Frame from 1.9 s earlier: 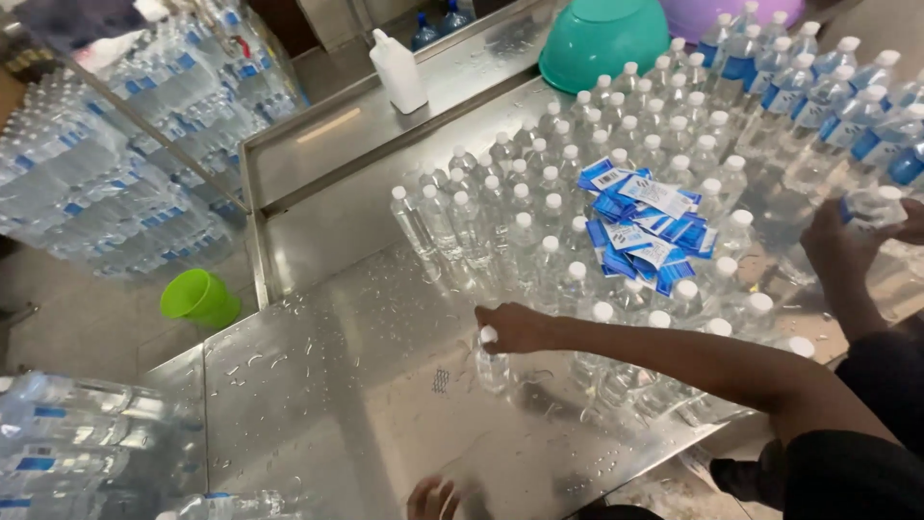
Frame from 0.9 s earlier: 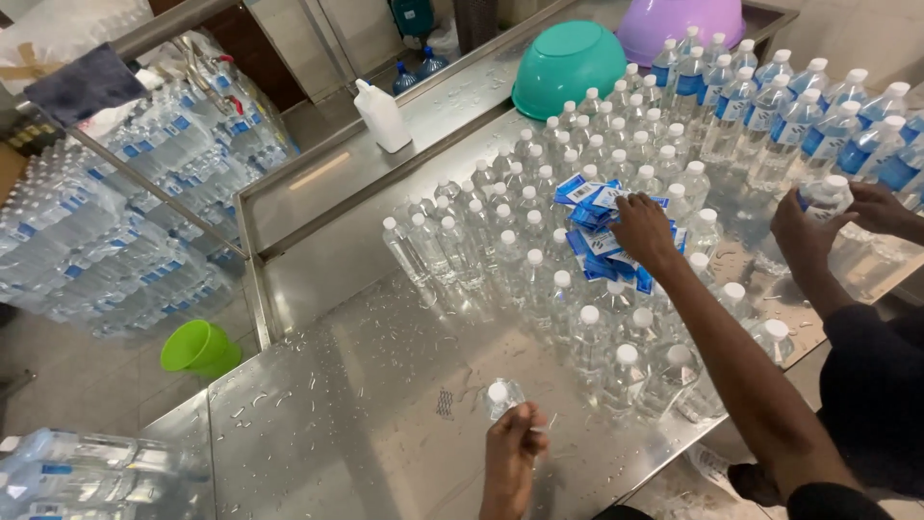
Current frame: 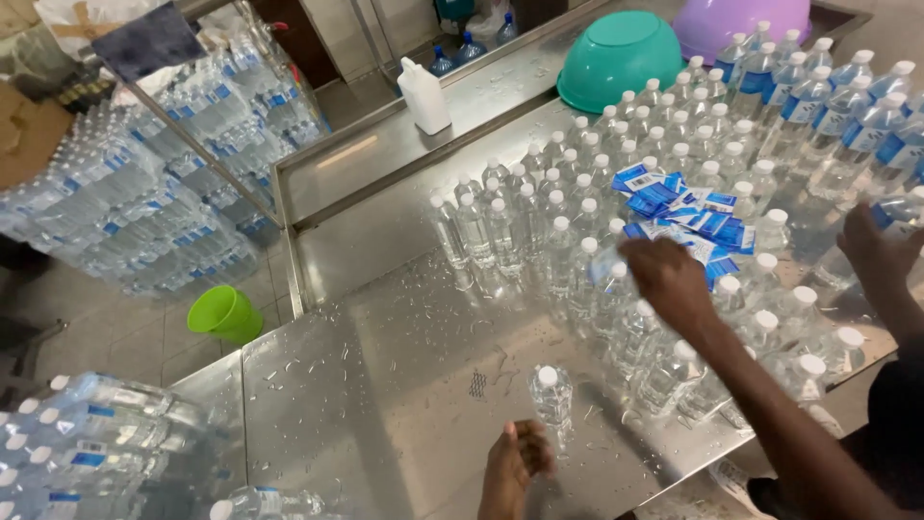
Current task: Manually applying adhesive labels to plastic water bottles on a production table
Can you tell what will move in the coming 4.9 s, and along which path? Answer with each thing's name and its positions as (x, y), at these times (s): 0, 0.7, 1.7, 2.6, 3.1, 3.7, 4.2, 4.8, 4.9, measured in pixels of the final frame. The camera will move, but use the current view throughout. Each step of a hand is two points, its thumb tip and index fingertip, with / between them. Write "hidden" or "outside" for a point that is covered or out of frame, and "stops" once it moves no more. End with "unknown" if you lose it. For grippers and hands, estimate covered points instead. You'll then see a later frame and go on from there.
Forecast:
blue and white bottle label: (606, 266) (542, 434) (575, 449) (564, 478) (583, 496) (551, 375) (554, 379) (548, 367) (547, 367)
left hand: (508, 426)/(543, 430) (534, 416)/(537, 424) (556, 431)/(565, 423) (564, 456)/(557, 442) (547, 455)/(581, 496) (540, 363)/(529, 378) (538, 376)/(542, 368) (535, 381)/(533, 360) (533, 376)/(529, 356)
right hand: (643, 252)/(619, 254) (552, 398)/(562, 421) (581, 400)/(605, 427) (564, 462)/(573, 456) (589, 453)/(604, 466) (568, 399)/(566, 397) (571, 409)/(567, 409) (560, 370)/(564, 370) (562, 374)/(563, 373)

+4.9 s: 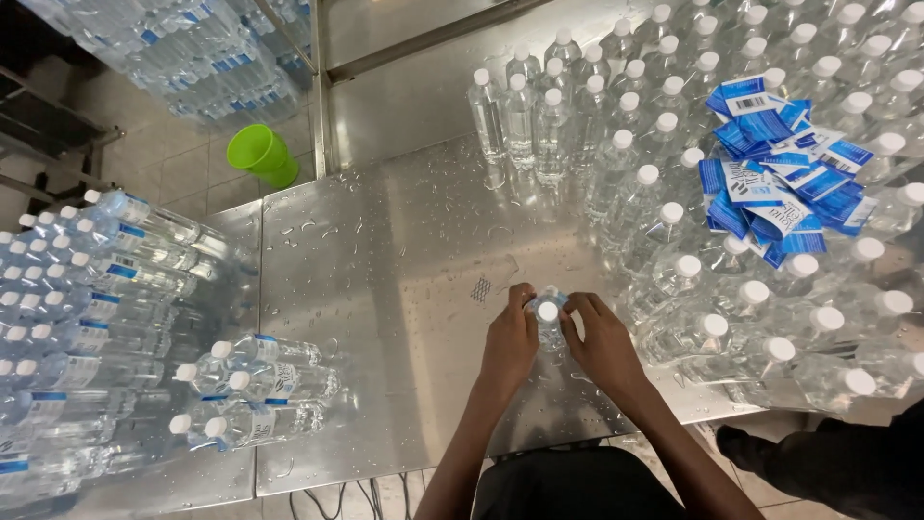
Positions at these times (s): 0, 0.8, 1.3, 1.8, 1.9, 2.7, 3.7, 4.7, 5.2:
clear water bottle with white cap: (549, 325) (546, 320) (542, 324) (534, 329) (532, 330) (527, 339) (323, 420) (250, 407) (250, 407)
clear water bottle with white cap: (552, 139) (552, 139) (552, 139) (552, 139) (552, 139) (552, 139) (552, 139) (552, 139) (544, 233)
blue and white bottle label: (549, 303) (541, 309) (533, 316) (522, 328) (520, 331) (520, 341) (314, 425) (256, 415) (256, 415)
left hand: (530, 310)/(533, 288) (538, 329)/(524, 293) (525, 324)/(521, 293) (521, 328)/(522, 298) (518, 330)/(521, 300) (514, 324)/(522, 321) (402, 416)/(383, 406) unknown
right hand: (561, 316)/(564, 313) (567, 320)/(568, 298) (571, 321)/(568, 308) (572, 324)/(564, 303) (574, 326)/(567, 307) (576, 351)/(576, 313) (386, 425)/(390, 360) (536, 145)/(561, 80) (535, 246)/(538, 215)

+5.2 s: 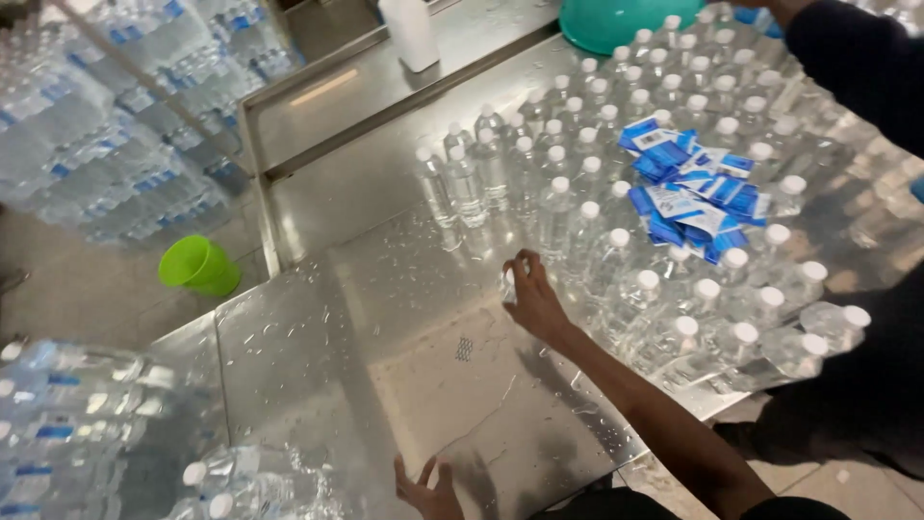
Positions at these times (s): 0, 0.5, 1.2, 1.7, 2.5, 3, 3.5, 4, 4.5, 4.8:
clear water bottle with white cap: (513, 289) (526, 380) stops
blue and white bottle label: (684, 209) (684, 209) (529, 370) (537, 445) (546, 451) (545, 433) (544, 457) (576, 438) (573, 399) (552, 397)
left hand: (443, 457)/(397, 457) (482, 427)/(442, 411) (554, 433)/(515, 363) (525, 427)/(521, 420) (524, 411)/(527, 456) (550, 433)/(542, 428) (536, 433)/(535, 431) (520, 419)/(543, 407) (563, 429)/(548, 375) (513, 394)/(512, 371)
right hand: (509, 303)/(506, 273) (638, 269)/(638, 240) (534, 425)/(524, 379) (510, 395)/(537, 400) (541, 395)/(559, 423) (549, 391)/(553, 392) (552, 441)/(556, 445) (567, 408)/(571, 417) (566, 361)/(563, 385) (564, 390)/(557, 398)

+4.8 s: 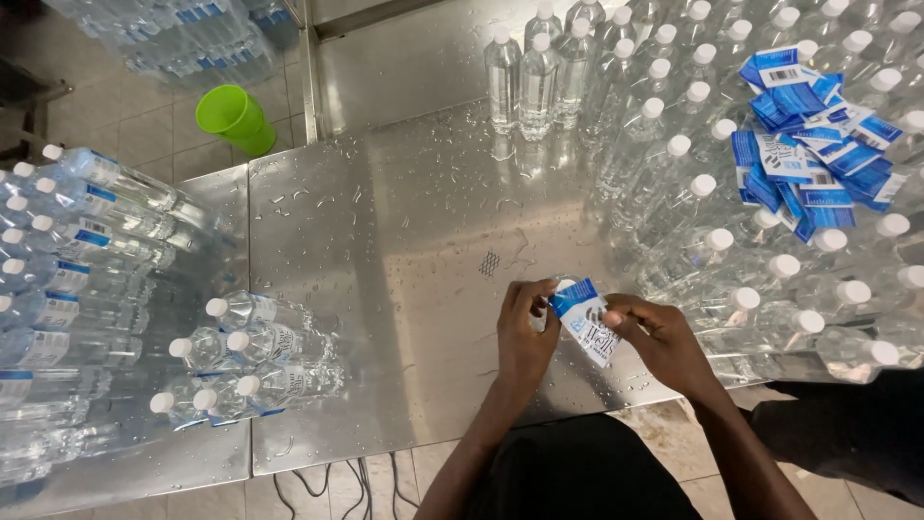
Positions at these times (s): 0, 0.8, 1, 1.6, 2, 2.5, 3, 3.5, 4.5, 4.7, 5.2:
clear water bottle with white cap: (557, 303) (565, 300) (563, 298) (566, 295) (567, 295) (568, 294) (566, 297) (565, 298) (317, 346) stops
blue and white bottle label: (586, 321) (563, 284) (564, 281) (568, 278) (567, 284) (570, 284) (566, 291) (565, 294) (292, 346) stops
left hand: (549, 308)/(556, 284) (565, 293)/(560, 268) (548, 290)/(553, 270) (548, 297)/(545, 270) (553, 302)/(539, 277) (546, 302)/(538, 279) (534, 311)/(537, 297) (528, 300)/(537, 296) (392, 398)/(366, 389) (382, 409)/(369, 397) (389, 454)/(384, 444)
right hand: (607, 315)/(596, 322) (580, 316)/(574, 312) (580, 328)/(576, 318) (589, 288)/(584, 263) (589, 290)/(582, 274) (587, 291)/(585, 274) (593, 297)/(593, 274) (597, 309)/(592, 278) (414, 345)/(424, 282) (510, 205)/(521, 161) (402, 200)/(405, 188)

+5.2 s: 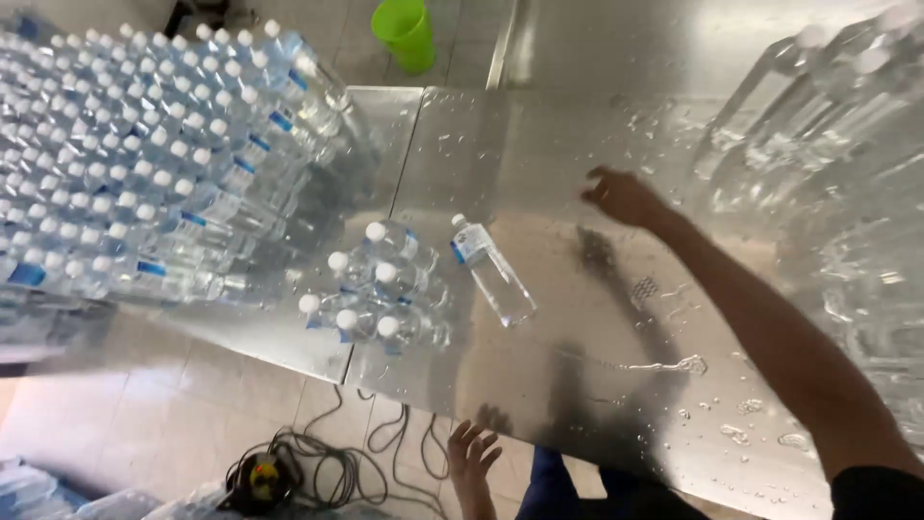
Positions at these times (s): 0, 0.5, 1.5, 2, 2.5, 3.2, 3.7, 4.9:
clear water bottle with white cap: (494, 272) (477, 262) (435, 259) stops
clear water bottle with white cap: (754, 98) (754, 98) (754, 98) (724, 148) (693, 350) (719, 377) stops
blue and white bottle label: (472, 244) (461, 230) (428, 258) stops
blue and white bottle label: outside outside outside outside outside outside (836, 423) (747, 492)
left hand: (474, 438)/(468, 422) (463, 416)/(470, 409) unknown
right hand: (584, 193)/(588, 179) (472, 277)/(487, 250) (610, 128)/(646, 61) (706, 148)/(718, 98) (697, 366)/(722, 306) outside (796, 454)/(797, 422) (801, 443)/(794, 483)

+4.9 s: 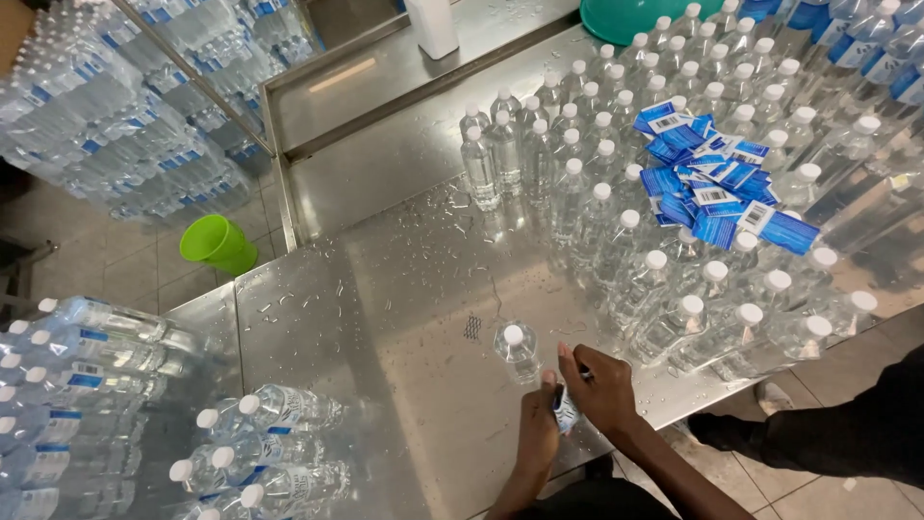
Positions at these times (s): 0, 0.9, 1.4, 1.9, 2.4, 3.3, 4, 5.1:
blue and white bottle label: (564, 410) (555, 397) (556, 402) (510, 360) (507, 338) (511, 336) (514, 338) (512, 346)
left hand: (548, 372)/(570, 418) (558, 375)/(555, 366) (550, 416)/(537, 369) (498, 353)/(496, 328) (503, 344)/(499, 325) (501, 343)/(498, 328) (497, 350)/(493, 330) (491, 350)/(497, 333)
right hand: (561, 353)/(580, 382) (565, 389)/(565, 384) (578, 383)/(582, 385) (542, 372)/(528, 358) (529, 361)/(531, 355) (533, 338)/(532, 317) stops

